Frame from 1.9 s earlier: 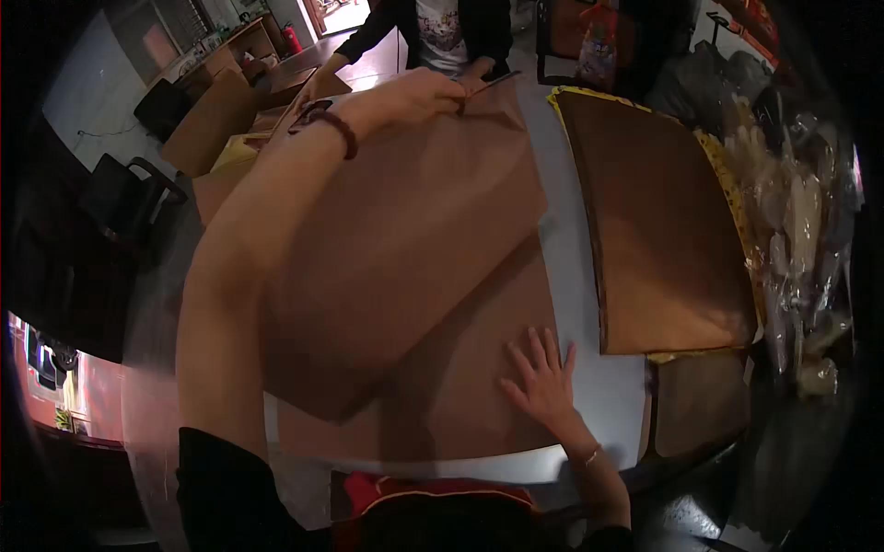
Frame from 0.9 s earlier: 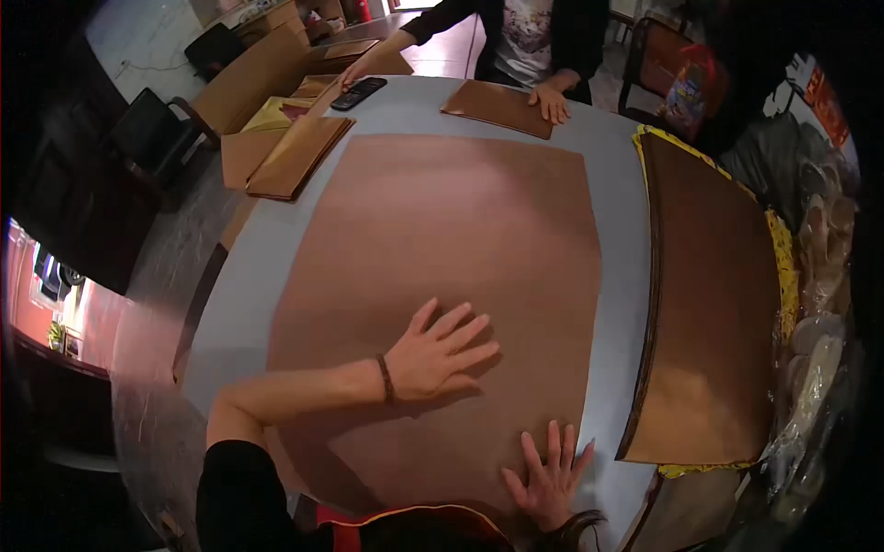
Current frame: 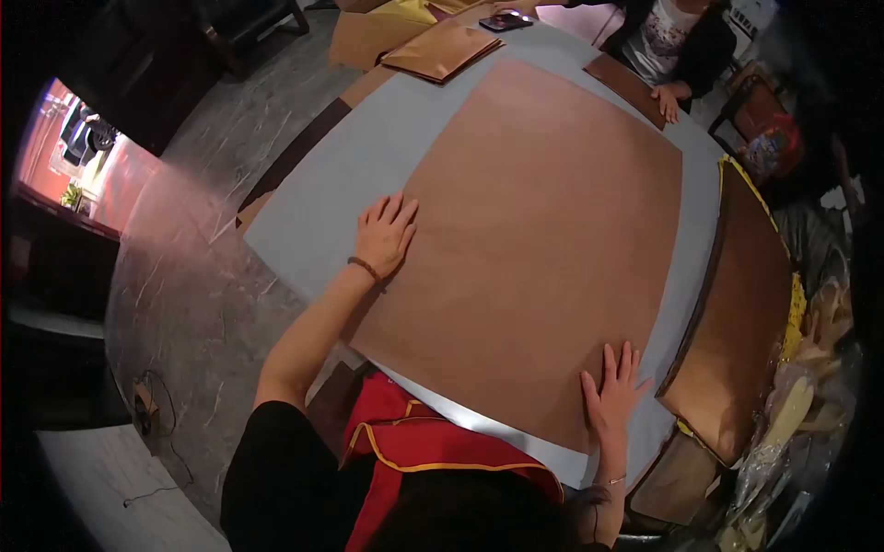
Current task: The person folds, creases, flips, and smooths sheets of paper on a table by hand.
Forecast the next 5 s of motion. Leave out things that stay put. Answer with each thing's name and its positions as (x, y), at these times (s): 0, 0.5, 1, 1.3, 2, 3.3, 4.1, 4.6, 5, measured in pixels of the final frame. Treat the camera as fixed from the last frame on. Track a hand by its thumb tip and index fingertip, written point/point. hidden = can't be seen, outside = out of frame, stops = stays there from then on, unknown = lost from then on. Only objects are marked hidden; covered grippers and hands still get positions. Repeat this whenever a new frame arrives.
large brown paper sheets: (532, 241) (532, 241) (532, 241) (532, 241) (532, 241) (532, 241) (532, 241) (544, 224) (544, 222)
left hand: (410, 228)/(412, 203) (475, 217)/(480, 192) (540, 111)/(539, 100) (630, 255)/(654, 256) (664, 147)/(663, 133) (466, 194)/(464, 161) (454, 170)/(442, 132) (450, 139)/(428, 116) (449, 134)/(430, 112)
right hand: (588, 374)/(611, 349) (570, 348)/(593, 313) stops

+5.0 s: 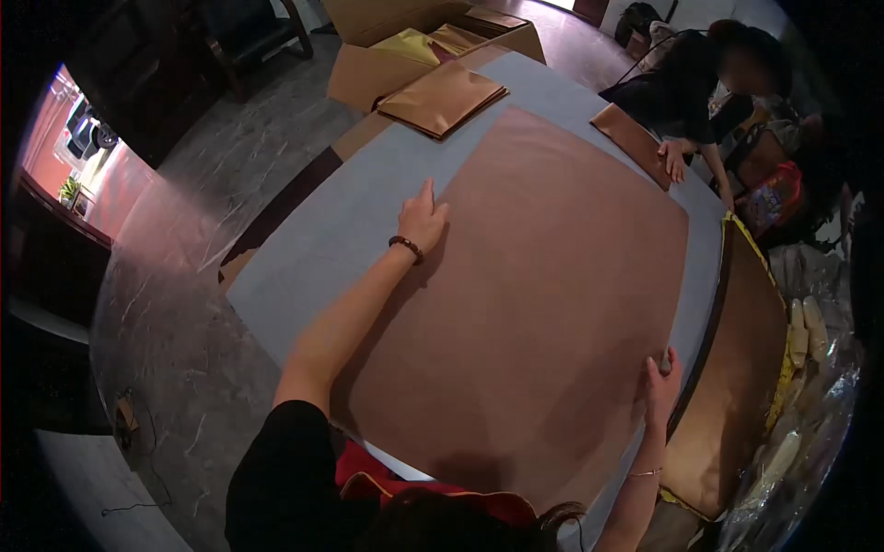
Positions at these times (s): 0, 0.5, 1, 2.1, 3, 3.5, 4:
large brown paper sheets: (539, 290) (539, 290) (539, 290) (538, 296) (533, 304) (530, 333) (530, 333)
left hand: (445, 205)/(426, 177) (444, 201)/(433, 178) (446, 208)/(442, 186) (433, 212)/(434, 195) (434, 226)/(441, 204) (388, 288)/(377, 253) (320, 396)/(329, 372)
right hand: (651, 359)/(668, 347) (663, 361)/(675, 349) (664, 360)/(673, 352) (667, 360)/(672, 354) (662, 376)/(672, 371) (664, 431)/(672, 422) (627, 498)/(637, 476)

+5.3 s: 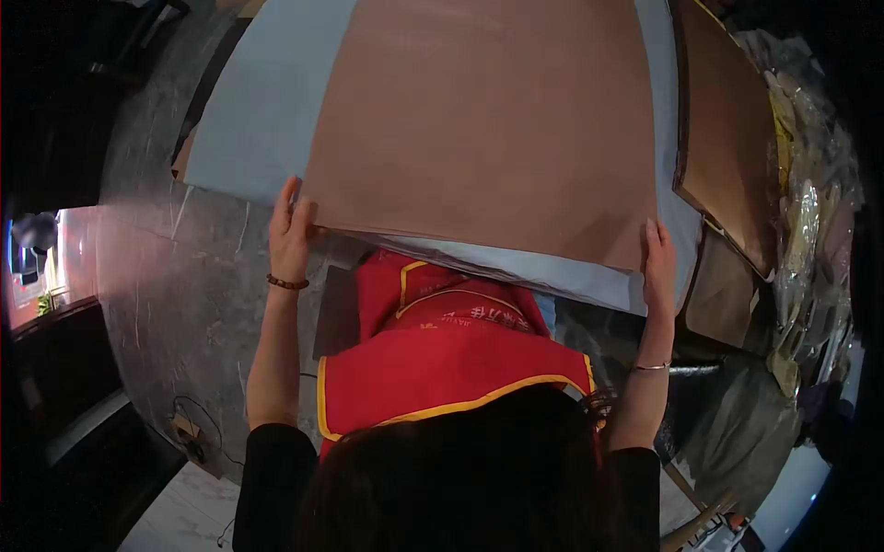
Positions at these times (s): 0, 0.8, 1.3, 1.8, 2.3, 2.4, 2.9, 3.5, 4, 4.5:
large brown paper sheets: (483, 110) (489, 102) (484, 104) (491, 108) (498, 95) (497, 92) (500, 95) (496, 93) (487, 105) (486, 100)
left hand: (304, 199)/(301, 179) (320, 221)/(314, 192) (279, 162)/(284, 141) (266, 157)/(269, 143) (263, 157)/(272, 159) (264, 158)/(272, 162) (269, 160)/(269, 170) (271, 169)/(270, 160) (458, 274)/(487, 236) (527, 265)/(541, 253)
right hand: (653, 221)/(646, 215) (649, 227)/(652, 220) (611, 257)/(607, 246) (608, 250)/(613, 233) (609, 251)/(609, 233) (607, 250)/(608, 232) (607, 252)/(610, 234) (601, 266)/(619, 242) (608, 260)/(618, 242) (615, 266)/(629, 244)

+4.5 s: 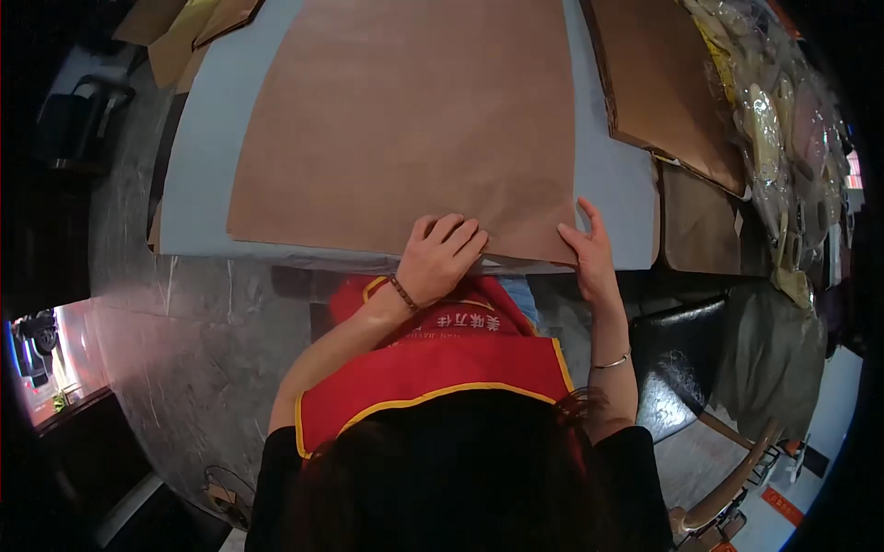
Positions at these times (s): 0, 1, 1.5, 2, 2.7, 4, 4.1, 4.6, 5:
large brown paper sheets: (414, 110) (419, 95) (422, 93) (431, 96) (442, 107) stops
left hand: (474, 250)/(483, 234) (466, 217)/(462, 216) (466, 222)/(459, 221) (469, 231)/(463, 230) (477, 258)/(494, 241) (483, 224)/(474, 224) (481, 224)/(471, 224) (472, 176)/(459, 169) (480, 243)/(487, 238)
right hand: (564, 227)/(577, 202) (588, 200)/(577, 191) (567, 198)/(567, 198) (586, 215)/(569, 217) (566, 253)/(583, 228) (571, 258)/(574, 238) (571, 259)/(574, 239) (570, 257)/(574, 238) (577, 251)/(580, 233)

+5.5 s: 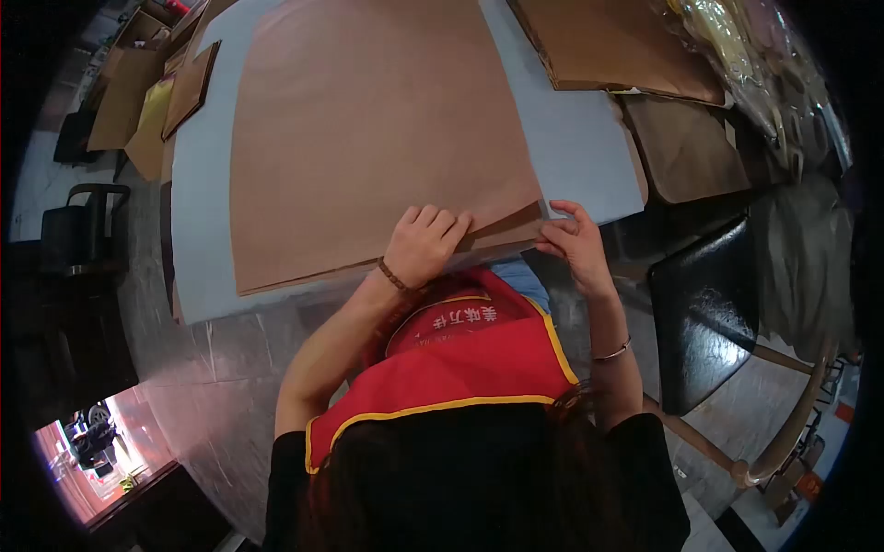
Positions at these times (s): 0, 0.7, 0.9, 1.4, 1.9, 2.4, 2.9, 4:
large brown paper sheets: (376, 124) (380, 125) (380, 126) (380, 130) (380, 133) (378, 134) (364, 132) (341, 127)
left hand: (454, 233)/(464, 216) (453, 246)/(464, 221) (455, 248)/(465, 222) (457, 248)/(465, 223) (458, 252)/(465, 224) (458, 253)/(465, 226) (466, 254)/(465, 226) (458, 252)/(455, 222)

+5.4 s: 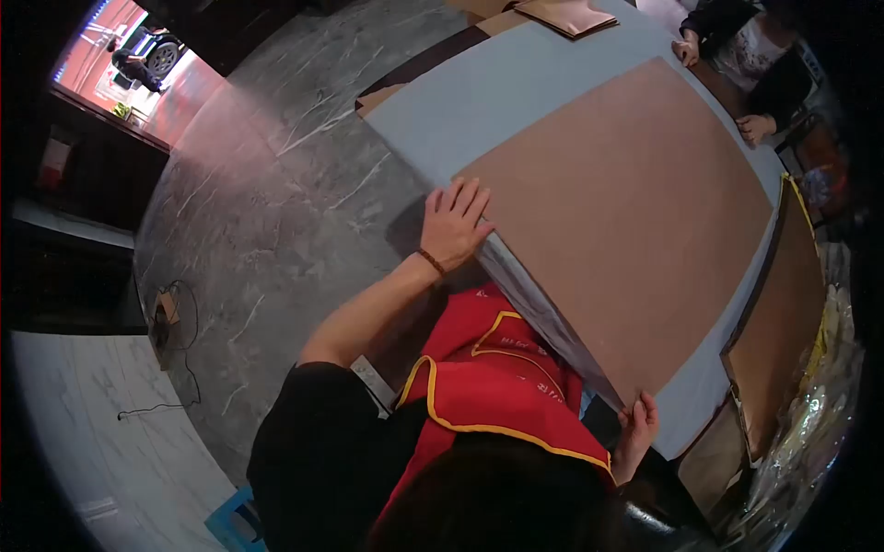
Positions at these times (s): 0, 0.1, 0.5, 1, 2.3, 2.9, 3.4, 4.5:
large brown paper sheets: (635, 207) (639, 214) (649, 208) (677, 221) (676, 220) (662, 218) (671, 217) (616, 172)
left hand: (490, 224)/(486, 191) (484, 226)/(482, 193) (593, 361)/(632, 334) (615, 378)/(637, 370) (623, 378)/(646, 371) (621, 378)/(642, 368) (624, 379)/(643, 368) (429, 212)/(426, 178)
right hand: (641, 403)/(643, 394) (639, 403)/(640, 394) (641, 405)/(642, 395) (643, 405)/(644, 396) (637, 408)/(637, 399) (639, 407)/(640, 398) (643, 407)/(657, 393) (504, 275)/(505, 250)

